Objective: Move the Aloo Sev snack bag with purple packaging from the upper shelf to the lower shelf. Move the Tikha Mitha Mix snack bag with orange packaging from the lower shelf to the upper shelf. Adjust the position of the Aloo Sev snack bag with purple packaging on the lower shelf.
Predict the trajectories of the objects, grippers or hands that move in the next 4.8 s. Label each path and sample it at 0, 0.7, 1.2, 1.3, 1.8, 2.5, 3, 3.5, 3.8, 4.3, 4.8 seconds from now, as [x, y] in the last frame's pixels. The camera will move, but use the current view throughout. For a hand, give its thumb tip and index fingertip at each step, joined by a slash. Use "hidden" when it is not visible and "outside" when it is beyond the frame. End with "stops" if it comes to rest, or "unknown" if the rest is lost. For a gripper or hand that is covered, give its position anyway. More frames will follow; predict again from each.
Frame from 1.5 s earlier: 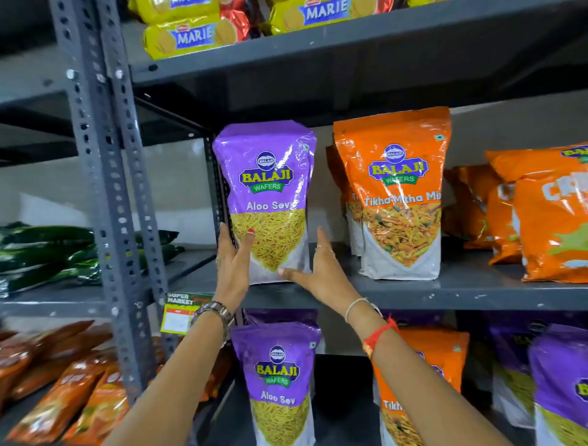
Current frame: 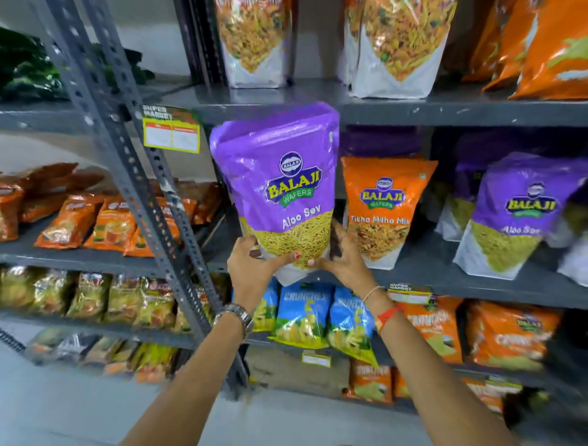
purple Aloo Sev snack bag: [283, 195] [305, 209] [307, 204] stops
orange Tikha Mitha Mix snack bag: [383, 211] [383, 211] [383, 211] [383, 211] [381, 212] [368, 190] [304, 20] outside outside [254, 59] [254, 59]
left hand: [298, 251]/[273, 246] [320, 249]/[292, 250] [342, 251]/[329, 238] [363, 252]/[348, 232] [368, 245]/[354, 227] [348, 244]/[334, 222] [280, 97]/[270, 74] [228, 23]/[222, 20] [226, 43]/[224, 37] [223, 48]/[194, 28] [272, 227]/[265, 218]
right hand: [302, 262]/[322, 220] [326, 257]/[331, 239] [377, 249]/[402, 237] [376, 249]/[411, 237] [376, 250]/[396, 238] [368, 255]/[392, 238] [308, 108]/[345, 83] [258, 23]/[279, 12] [251, 42]/[275, 32] [284, 54]/[301, 31] [327, 213]/[339, 205]

